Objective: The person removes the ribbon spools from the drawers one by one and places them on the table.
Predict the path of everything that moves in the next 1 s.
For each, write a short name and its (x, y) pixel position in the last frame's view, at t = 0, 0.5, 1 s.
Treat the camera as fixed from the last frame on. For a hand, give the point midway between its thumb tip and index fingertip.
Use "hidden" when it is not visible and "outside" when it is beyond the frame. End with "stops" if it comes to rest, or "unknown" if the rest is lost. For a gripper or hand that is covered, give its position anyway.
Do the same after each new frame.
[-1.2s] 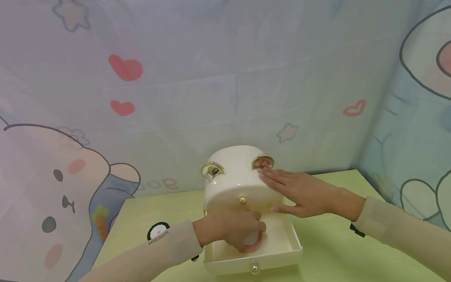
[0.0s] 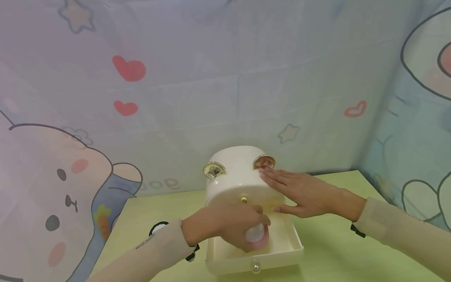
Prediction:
pink ribbon spool: (254, 234) (251, 230) (237, 229)
left hand: (258, 231) (254, 226) (244, 223)

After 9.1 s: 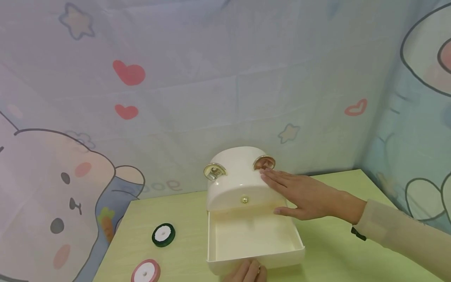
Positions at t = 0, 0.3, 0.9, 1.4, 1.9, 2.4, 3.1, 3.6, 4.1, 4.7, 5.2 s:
wide white drawer with pearl knob: (254, 241) (252, 238) (250, 230) (248, 223) (248, 220) stops
left hand: (265, 269) (260, 265) (250, 240) (246, 229) (247, 221) (246, 215) (245, 212) (247, 215) (250, 229) stops

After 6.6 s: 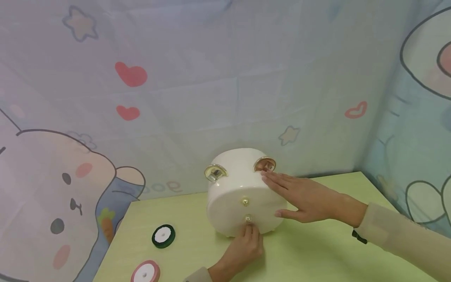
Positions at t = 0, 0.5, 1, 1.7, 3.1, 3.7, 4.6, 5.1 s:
curved white drawer with pearl knob: (249, 231) (250, 231) (250, 234) (253, 241) (256, 251) stops
cream ribbon spool: hidden hidden hidden (254, 233) (258, 249) stops
left hand: (251, 226) (251, 226) (253, 236) (259, 252) (269, 274) (268, 277) (268, 276) outside

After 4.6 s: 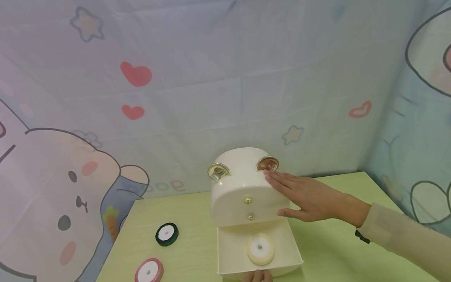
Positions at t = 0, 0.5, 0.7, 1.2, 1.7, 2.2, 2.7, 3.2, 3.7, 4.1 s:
left hand: (270, 275) (267, 281) (266, 279) (262, 260) (256, 247) (256, 246) (258, 248) stops

